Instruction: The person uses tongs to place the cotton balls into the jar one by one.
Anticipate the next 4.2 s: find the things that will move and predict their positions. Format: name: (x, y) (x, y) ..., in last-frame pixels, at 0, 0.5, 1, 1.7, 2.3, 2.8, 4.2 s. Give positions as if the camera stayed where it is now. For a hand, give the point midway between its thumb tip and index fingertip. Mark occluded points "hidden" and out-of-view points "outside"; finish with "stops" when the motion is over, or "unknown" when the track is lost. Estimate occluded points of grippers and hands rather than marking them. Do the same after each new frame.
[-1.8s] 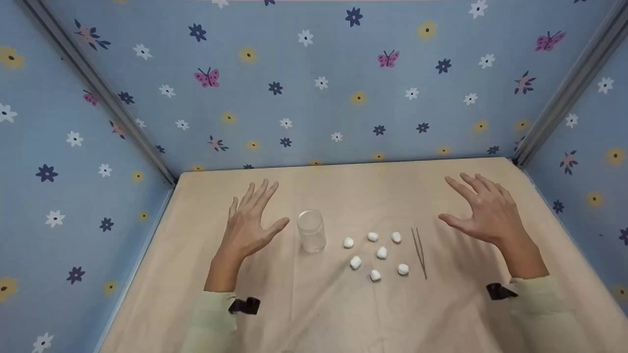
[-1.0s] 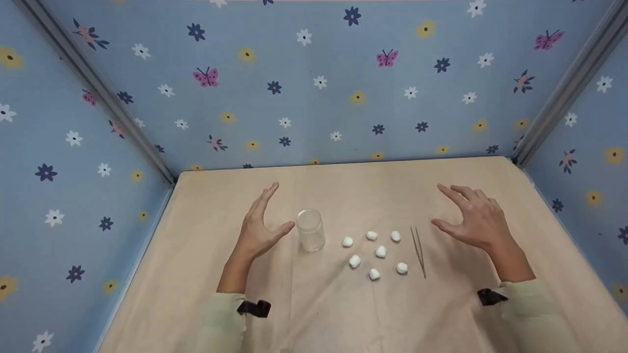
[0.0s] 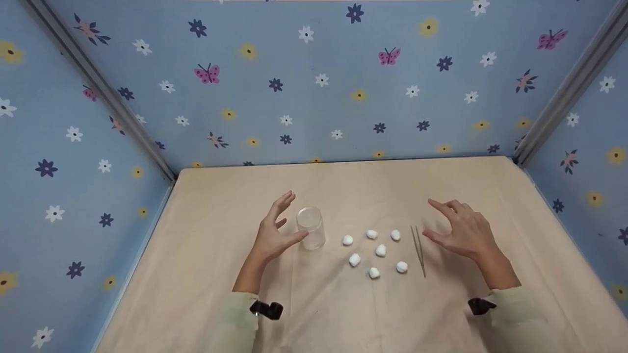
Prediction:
left hand: (294, 207) (297, 210) (298, 214) (301, 221) (305, 223) stops
right hand: (419, 211) (417, 217) (415, 223) (410, 232) (409, 237) stops

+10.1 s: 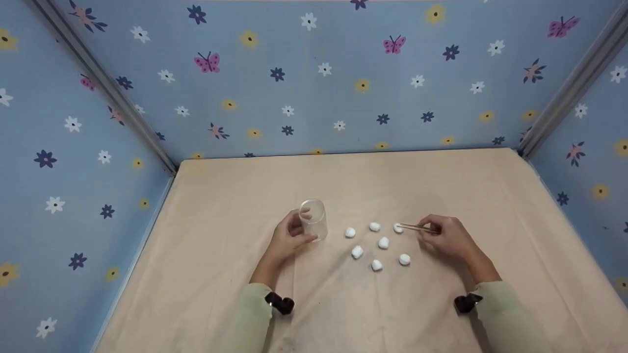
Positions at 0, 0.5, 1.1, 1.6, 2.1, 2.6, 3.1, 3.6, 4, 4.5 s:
metal tweezers: (419, 227) (419, 228) (421, 223) (422, 213) (417, 211) (410, 208) (401, 206) (392, 205) (386, 203) (376, 200)
white cotton ball: (398, 228) (398, 228) (398, 223) (401, 212) (396, 210) (388, 208) (379, 205) (369, 204) (363, 203) (353, 201)
right hand: (412, 227) (412, 227) (415, 222) (416, 212) (412, 209) (404, 207) (395, 203) (387, 202) (379, 201) (369, 199)

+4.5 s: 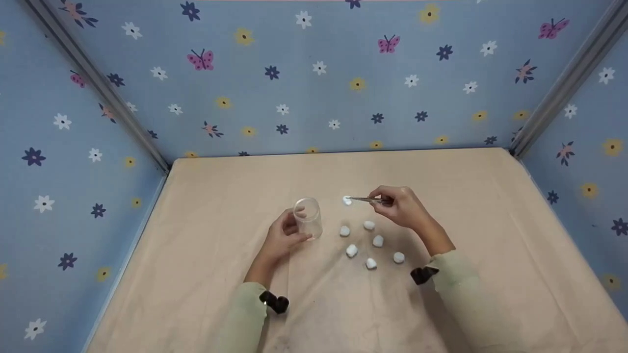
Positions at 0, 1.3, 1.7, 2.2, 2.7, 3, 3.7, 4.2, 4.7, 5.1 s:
metal tweezers: (370, 199) (348, 201) (340, 201) (334, 202) (329, 202) (328, 202) (327, 203) (329, 202) (336, 200) (342, 198)
white cotton ball: (347, 200) (324, 202) (317, 202) (311, 202) (307, 204) (305, 204) (304, 229) stops
right hand: (363, 198) (341, 198) (334, 198) (327, 199) (324, 200) (323, 200) (321, 201) (323, 198) (330, 197) (337, 195)

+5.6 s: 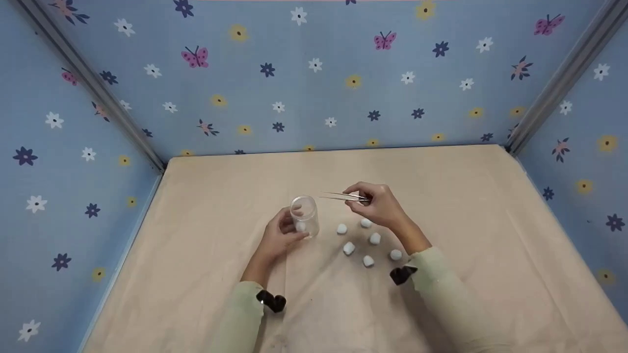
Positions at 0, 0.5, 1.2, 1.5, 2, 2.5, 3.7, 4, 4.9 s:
metal tweezers: (344, 197) (356, 197) (365, 198) (370, 198) (378, 197) (382, 200) (386, 215) (387, 218) (387, 222)
right hand: (338, 194) (348, 195) (359, 196) (363, 196) (371, 195) (377, 198) (381, 212) (382, 215) (381, 220)

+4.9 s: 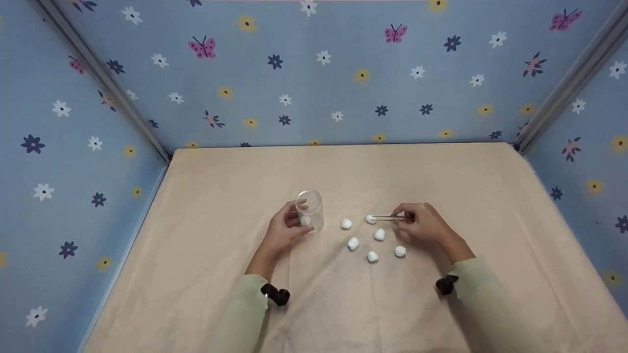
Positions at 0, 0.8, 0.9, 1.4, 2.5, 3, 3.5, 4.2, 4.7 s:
metal tweezers: (392, 218) (393, 219) (393, 218) (393, 217) (397, 206) (393, 204) (388, 201) (379, 198) (373, 195)
white cotton ball: (371, 219) (370, 219) (370, 218) (371, 217) (374, 206) (370, 203) (366, 200) (356, 197) (349, 195)
right hand: (386, 216) (386, 217) (386, 217) (387, 215) (390, 204) (387, 202) (384, 199) (374, 195) (367, 193)

